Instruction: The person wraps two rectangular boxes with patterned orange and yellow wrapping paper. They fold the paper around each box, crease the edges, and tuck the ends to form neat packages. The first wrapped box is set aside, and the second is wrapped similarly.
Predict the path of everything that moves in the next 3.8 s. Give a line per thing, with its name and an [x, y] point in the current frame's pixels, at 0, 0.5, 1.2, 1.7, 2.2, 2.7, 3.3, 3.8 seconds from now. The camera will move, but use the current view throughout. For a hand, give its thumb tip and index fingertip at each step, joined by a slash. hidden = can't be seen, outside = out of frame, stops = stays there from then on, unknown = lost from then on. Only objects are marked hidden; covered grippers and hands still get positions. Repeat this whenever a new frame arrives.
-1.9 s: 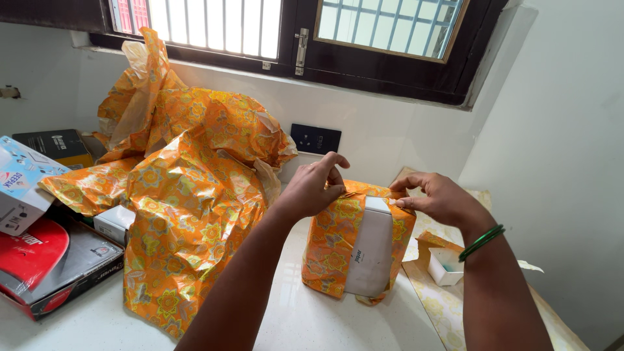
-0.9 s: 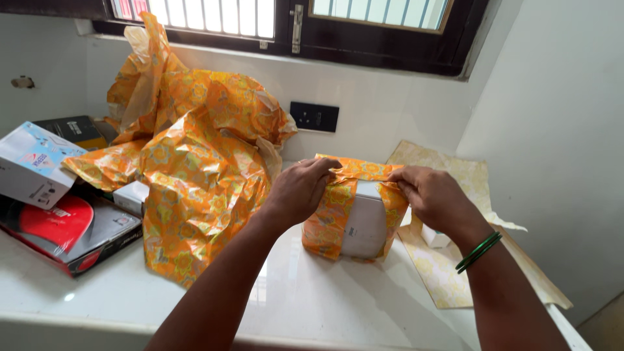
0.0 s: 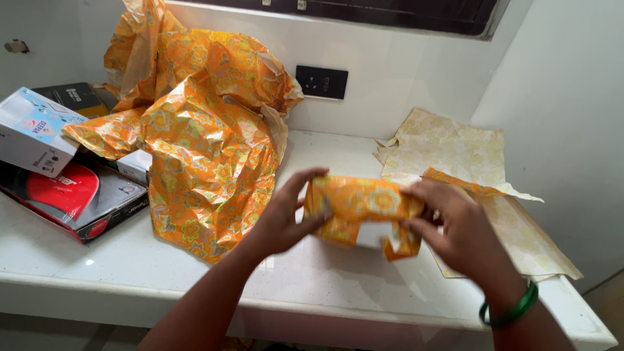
box wrapped in orange floral paper: [365, 213] [361, 218] [355, 214] [342, 197] [333, 188] [337, 182] [338, 183] [329, 187]
left hand: [329, 218]/[325, 174] [323, 276]/[333, 248] [321, 269]/[330, 232] [307, 256]/[301, 204] [317, 262]/[293, 204] [325, 245]/[280, 188] [320, 230]/[279, 181] [294, 224]/[274, 176]
right hand: [408, 226]/[406, 194] [395, 301]/[388, 259] [380, 282]/[380, 248] [351, 254]/[347, 225] [330, 242]/[327, 212] [325, 229]/[319, 198] [342, 183]/[352, 164] [369, 176]/[380, 169]

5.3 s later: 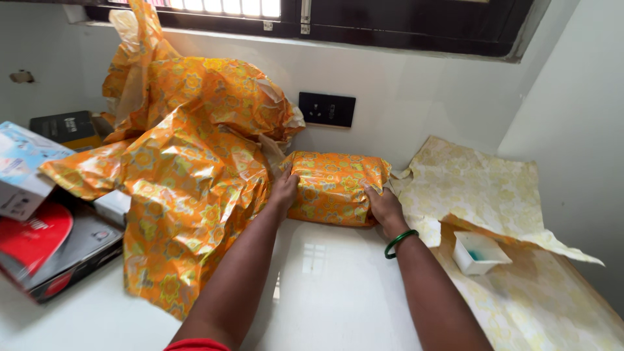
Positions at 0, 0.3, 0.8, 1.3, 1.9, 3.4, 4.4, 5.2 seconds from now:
box wrapped in orange floral paper: [335, 187] [338, 175] [337, 170] [343, 170] [338, 170] [337, 163] [343, 168] [343, 168]
left hand: [297, 175]/[291, 162] [302, 161]/[296, 152] [302, 149]/[288, 146] [323, 150]/[301, 133] [306, 158]/[296, 150] [337, 187]/[333, 163] [365, 267]/[359, 254] [187, 152]/[132, 129]
right hand: [366, 186]/[372, 191] [364, 170]/[372, 176] [358, 166]/[369, 170] [367, 156]/[389, 148] [368, 163]/[376, 159] [344, 175]/[355, 156] [332, 205]/[336, 200] [327, 220]/[334, 207]

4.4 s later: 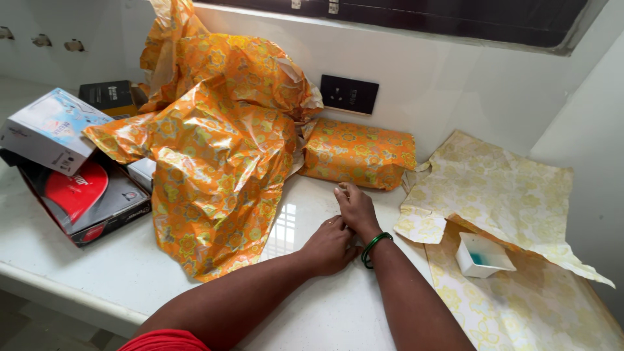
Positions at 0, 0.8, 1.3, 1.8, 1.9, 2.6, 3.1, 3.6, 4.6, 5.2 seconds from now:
orange floral wrapping paper sheet: [222, 175] [222, 175] [218, 187] [386, 230] [374, 246] [333, 273] [344, 261] [346, 257] [349, 273] [349, 273]
long white cardboard box: [142, 172] [142, 172] [142, 172] [142, 172] [142, 172] [142, 172] [168, 155] [177, 154] [319, 175] [328, 263]
left hand: [358, 251]/[356, 238] [200, 129]/[152, 105] [194, 115]/[187, 107] [351, 315]/[352, 314] [354, 335]/[353, 332] outside/[289, 315] [196, 170]/[177, 148] [181, 178]/[148, 151] [285, 207]/[271, 173] [319, 199]/[303, 186]
right hand: [336, 189]/[342, 185] [330, 203]/[339, 192] [331, 192]/[340, 182] unknown

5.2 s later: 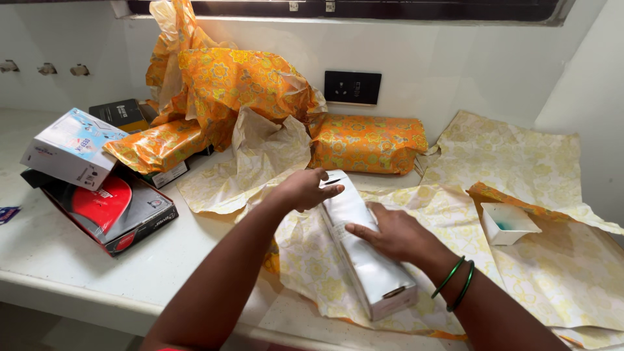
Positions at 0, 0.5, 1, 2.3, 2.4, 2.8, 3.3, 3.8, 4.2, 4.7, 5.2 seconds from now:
long white cardboard box: [363, 244] [347, 235] [347, 234] [353, 232] [358, 235] [364, 239] [370, 231] [373, 227] [375, 232] [382, 227] [380, 228]
small white plastic cup: [507, 223] [507, 223] [507, 223] [507, 223] [507, 223] [507, 223] [496, 224] [499, 226] [535, 216] [504, 215] [515, 218]
left hand: [342, 187]/[322, 178] [342, 191]/[328, 173] [355, 200]/[340, 174] [369, 205]/[358, 182] [370, 208]/[359, 187] [367, 214]/[357, 191] [385, 236]/[384, 214] stops
right hand: [348, 228]/[371, 202] [355, 222]/[367, 200] [366, 215]/[375, 204] [378, 205]/[378, 193] [377, 208]/[380, 197] [375, 211]/[379, 198] [492, 202]/[506, 208] [474, 203]/[489, 204] [519, 215]/[542, 195] [490, 207]/[510, 201] [501, 215]/[518, 204]

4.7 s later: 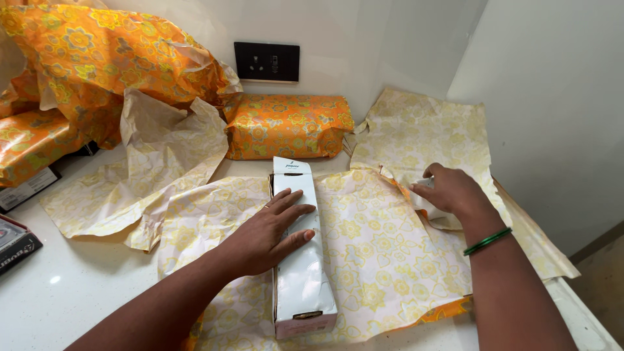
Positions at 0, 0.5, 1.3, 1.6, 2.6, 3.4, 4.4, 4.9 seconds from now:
small white plastic cup: [429, 195] [439, 199] [445, 203] stops
left hand: [311, 235]/[312, 209] [311, 234]/[310, 209] [313, 237]/[298, 188] [317, 240]/[300, 189] [323, 245]/[280, 170] [309, 216]/[290, 173] [304, 234]/[302, 216] [305, 241]/[302, 222]
right hand: [415, 185]/[431, 178] [425, 193]/[438, 180] [384, 164]/[385, 150] [314, 190]/[307, 173] [333, 158]/[324, 143] [426, 178]/[430, 165] [364, 307]/[344, 302] [356, 281]/[344, 271]

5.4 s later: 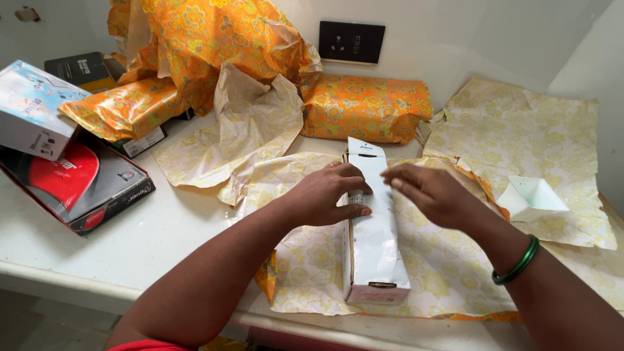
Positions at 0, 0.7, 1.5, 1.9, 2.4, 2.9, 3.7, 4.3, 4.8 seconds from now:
left hand: [368, 214]/[368, 196] [302, 169]/[281, 153] [301, 140]/[295, 110] [309, 138]/[306, 110] [301, 147]/[310, 120] [277, 148]/[272, 140] [356, 168]/[333, 130] [358, 168]/[332, 135] [354, 177]/[331, 152]
right hand: [394, 185]/[385, 176] [388, 193]/[391, 169] [362, 232]/[362, 209] [378, 176]/[381, 153] [360, 175]/[367, 140] [358, 173]/[363, 143] [377, 123]/[375, 103] [377, 128]/[367, 137] [367, 155]/[366, 169]

